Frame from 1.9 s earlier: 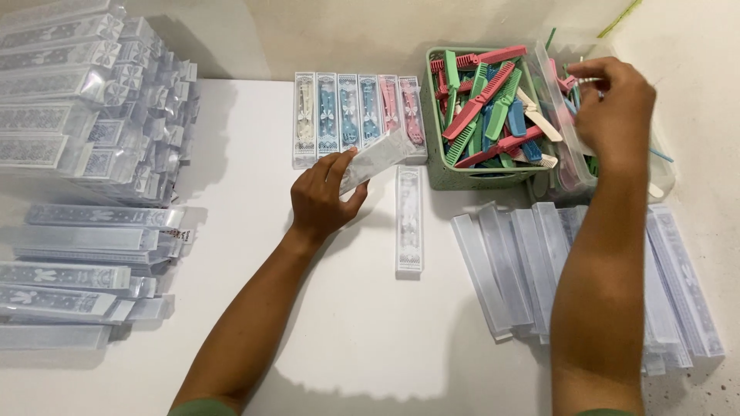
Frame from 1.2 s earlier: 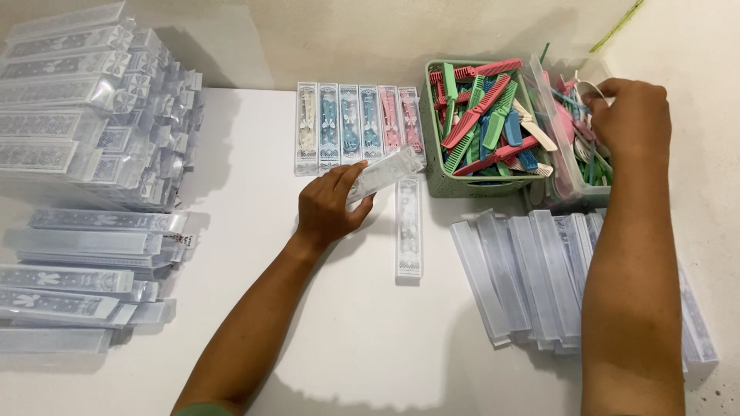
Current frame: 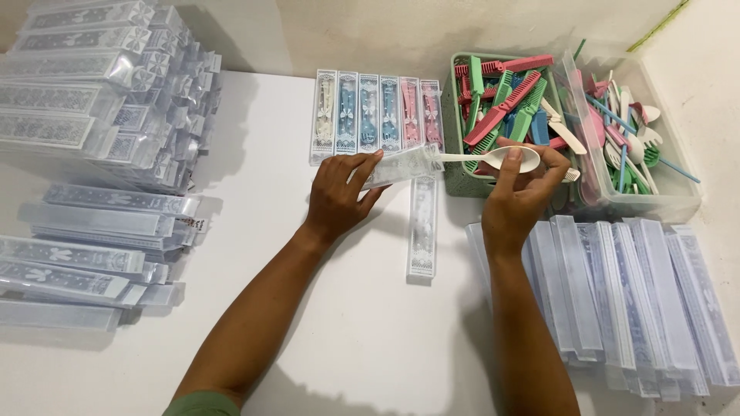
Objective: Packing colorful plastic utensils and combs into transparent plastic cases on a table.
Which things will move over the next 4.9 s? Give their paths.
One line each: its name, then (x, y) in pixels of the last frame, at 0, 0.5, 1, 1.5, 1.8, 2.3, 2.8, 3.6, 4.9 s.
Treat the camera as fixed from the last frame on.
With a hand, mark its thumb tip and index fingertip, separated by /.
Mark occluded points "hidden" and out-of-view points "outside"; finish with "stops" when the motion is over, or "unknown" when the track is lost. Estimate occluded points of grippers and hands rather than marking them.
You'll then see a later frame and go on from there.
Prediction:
cream plastic spoon: (487, 158) (402, 175) hidden hidden hidden hidden hidden hidden hidden
cream plastic fork: hidden hidden hidden hidden hidden hidden (658, 89) (499, 152) (421, 173)
left hand: (384, 181)/(377, 151) (385, 186)/(384, 157) (386, 186)/(386, 156) (387, 189)/(386, 159) (386, 184)/(385, 156) (384, 186)/(383, 157) (383, 186)/(382, 156) (381, 183)/(376, 153) (386, 189)/(390, 161)
right hand: (513, 151)/(526, 147) (442, 170)/(447, 165) (452, 163)/(431, 155) (460, 161)/(435, 162) (492, 140)/(475, 130) (637, 130)/(644, 129) (681, 91)/(684, 91) (526, 137)/(529, 129) (462, 157)/(452, 150)

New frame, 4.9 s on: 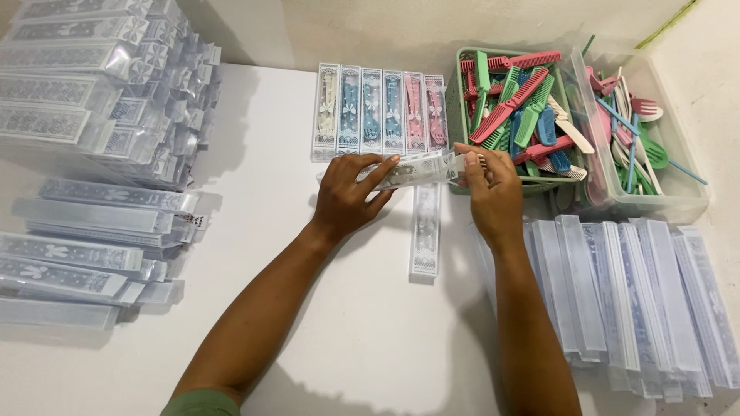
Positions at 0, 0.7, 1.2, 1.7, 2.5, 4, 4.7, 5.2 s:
right hand: (470, 155)/(460, 148) (464, 168)/(443, 163) (502, 148)/(478, 142) (658, 98)/(644, 94) (630, 124)/(657, 118) (641, 137)/(630, 129) (601, 143)/(621, 139) (602, 107)/(609, 90)

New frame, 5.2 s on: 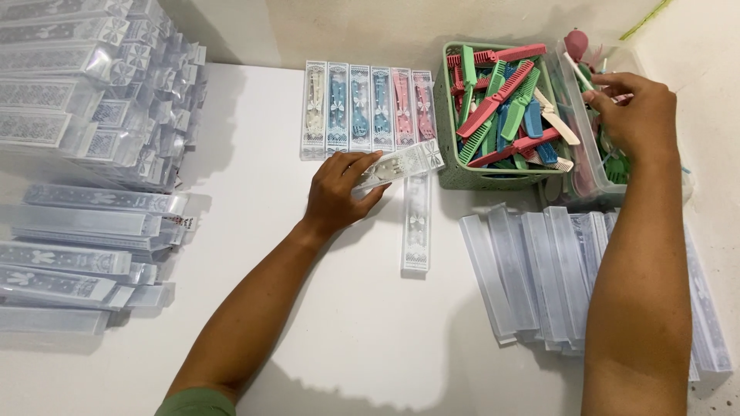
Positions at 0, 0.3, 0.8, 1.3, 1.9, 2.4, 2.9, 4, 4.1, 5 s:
cream plastic chopstick: (594, 90) (612, 84) (525, 93) (515, 138) (498, 141) (515, 146) (513, 150) (503, 146) (506, 147) (408, 171)
right hand: (590, 98)/(597, 81) (613, 99)/(614, 73) (544, 109)/(582, 93) (559, 121)/(593, 122) (540, 128)/(571, 129) (559, 132)/(592, 134) (562, 132)/(593, 134) (548, 134)/(573, 143) (549, 134)/(573, 142) (450, 171)/(454, 167)

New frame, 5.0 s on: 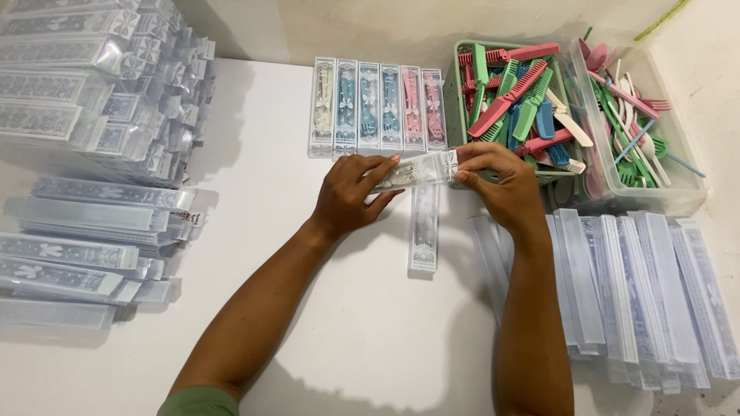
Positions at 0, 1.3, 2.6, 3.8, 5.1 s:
cream plastic chopstick: hidden hidden hidden (543, 149) (459, 164)
blue plastic chopstick: (632, 141) (632, 141) (666, 110) (612, 76) (612, 76)
right hand: (457, 173)/(461, 169) (459, 161)/(444, 166) (652, 129)/(659, 122) (583, 132)/(572, 136) (507, 149)/(507, 144)

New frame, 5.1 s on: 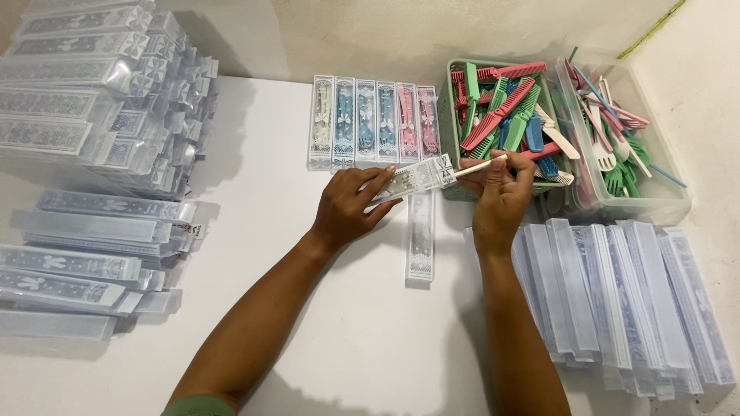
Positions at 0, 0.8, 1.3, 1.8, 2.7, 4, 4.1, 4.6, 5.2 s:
clear patterned plastic case: (393, 184) (393, 180) (379, 174) (378, 175) (378, 175) (377, 134) (383, 130) (404, 122) (410, 119)
left hand: (396, 201)/(393, 167) (395, 199)/(391, 165) (384, 186)/(389, 157) (381, 186)/(392, 159) (380, 185)/(393, 163) (379, 184)/(393, 167) (396, 197)/(398, 176) (386, 192)/(393, 181) (392, 195)/(397, 182)
right hand: (499, 161)/(500, 156) (457, 184)/(444, 168) (437, 189)/(446, 179) (426, 191)/(429, 182) (432, 190)/(434, 183) (413, 192)/(417, 174) (409, 193)/(416, 176) (400, 195)/(410, 181) (402, 194)/(404, 189)

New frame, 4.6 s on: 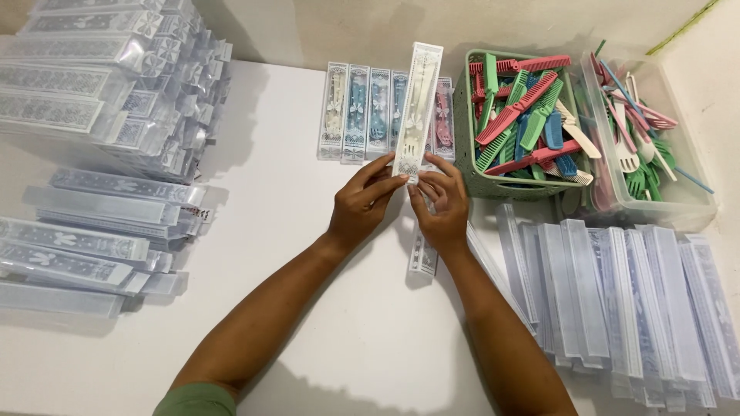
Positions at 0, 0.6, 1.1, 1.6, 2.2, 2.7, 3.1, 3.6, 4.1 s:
clear patterned plastic case: (417, 112) (423, 110) (301, 87) (309, 104) (313, 99) stops
clear patterned plastic case: (423, 237) (423, 237) (423, 237) (422, 223) (389, 190) (390, 163) (390, 143) (371, 167) (391, 173)
left hand: (396, 185)/(403, 173) (402, 188)/(407, 175) (299, 135)/(300, 121) (294, 150)/(306, 133) (387, 195)/(390, 170) (367, 174)/(329, 127) (349, 157)/(315, 115) (332, 138)/(314, 109) (386, 168)/(347, 141)
right hand: (410, 189)/(421, 174) (411, 187)/(414, 182) (421, 187)/(418, 172) (400, 211)/(436, 174) (396, 202)/(412, 173) (442, 181)/(463, 156) (434, 186)/(455, 171) (404, 202)/(414, 186) (399, 200)/(409, 175)

